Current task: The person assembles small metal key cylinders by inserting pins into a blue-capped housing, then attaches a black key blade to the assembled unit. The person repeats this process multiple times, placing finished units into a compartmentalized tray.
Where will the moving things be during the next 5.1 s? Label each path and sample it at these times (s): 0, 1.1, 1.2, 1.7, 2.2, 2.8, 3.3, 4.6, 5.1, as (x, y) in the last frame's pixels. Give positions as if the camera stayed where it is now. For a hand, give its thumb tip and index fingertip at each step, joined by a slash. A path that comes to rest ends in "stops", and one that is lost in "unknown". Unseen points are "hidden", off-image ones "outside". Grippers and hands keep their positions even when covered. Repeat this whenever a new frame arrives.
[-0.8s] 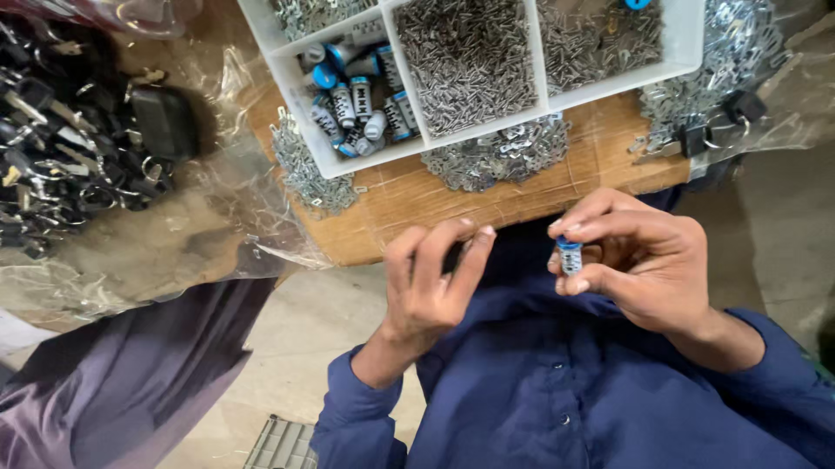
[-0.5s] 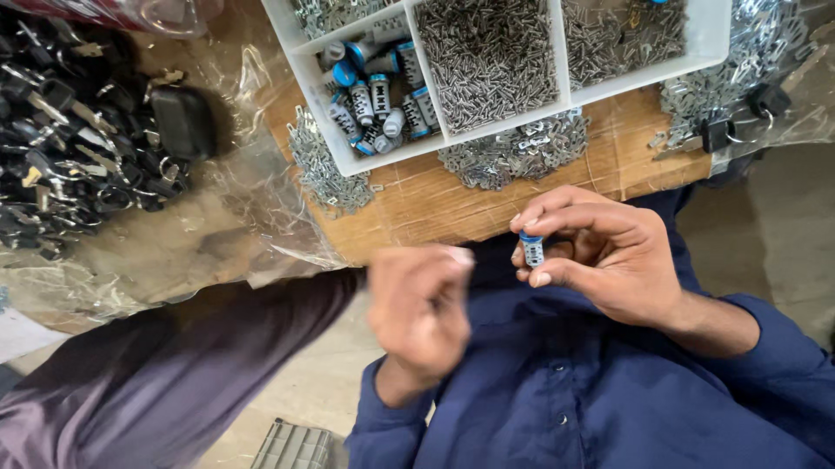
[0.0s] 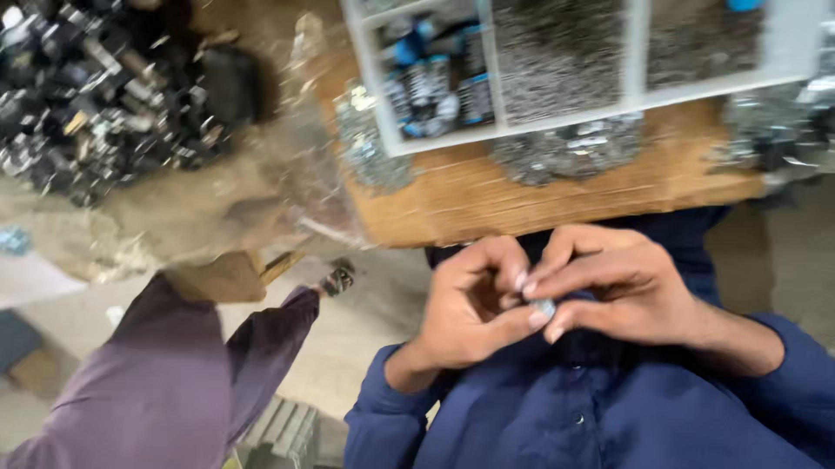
blue-capped metal key cylinder: (543, 310) (570, 246) (559, 246) (684, 262) outside (558, 256) (586, 296) outside outside
black-headed keys on a ring: (801, 162) (801, 162) (801, 162) (801, 162) (804, 139) (486, 258) (486, 283) hidden hidden
left hand: (521, 286)/(521, 273) (444, 259)/(445, 254) (508, 278)/(518, 275) (649, 288)/(701, 282) outside (540, 280)/(516, 261) (541, 329)/(529, 302) outside outside
right hand: (555, 313)/(541, 283) (568, 262)/(568, 222) (562, 263)/(562, 229) (673, 285)/(678, 249) outside (579, 258)/(554, 239) (612, 284)/(594, 266) outside outside

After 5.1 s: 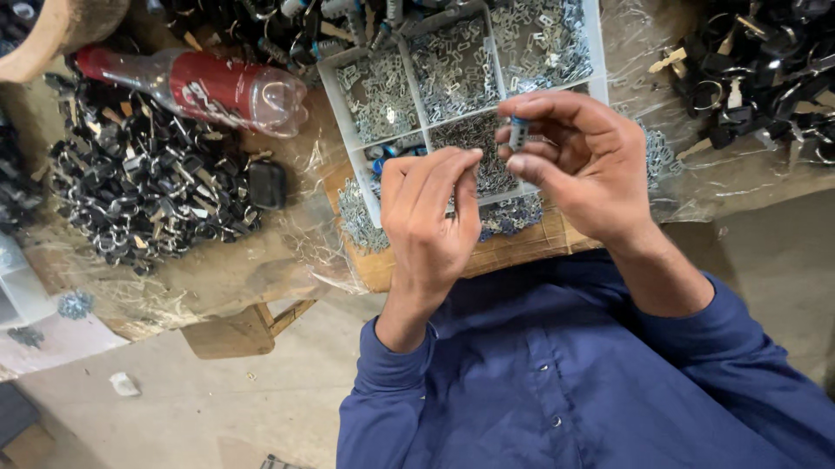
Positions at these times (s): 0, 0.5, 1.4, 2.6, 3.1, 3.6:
blue-capped metal key cylinder: (518, 133) (533, 134) (502, 159) (481, 195) (507, 144) (506, 157)
left hand: (475, 164)/(474, 150) (476, 157)/(475, 140) (485, 167)/(470, 161) (479, 194)/(457, 191) (480, 161)/(471, 159) (487, 166)/(470, 156)
right hand: (513, 161)/(520, 113) (522, 163)/(534, 110) (504, 176)/(508, 150) (489, 197)/(483, 179) (504, 170)/(509, 121) (506, 171)/(513, 144)

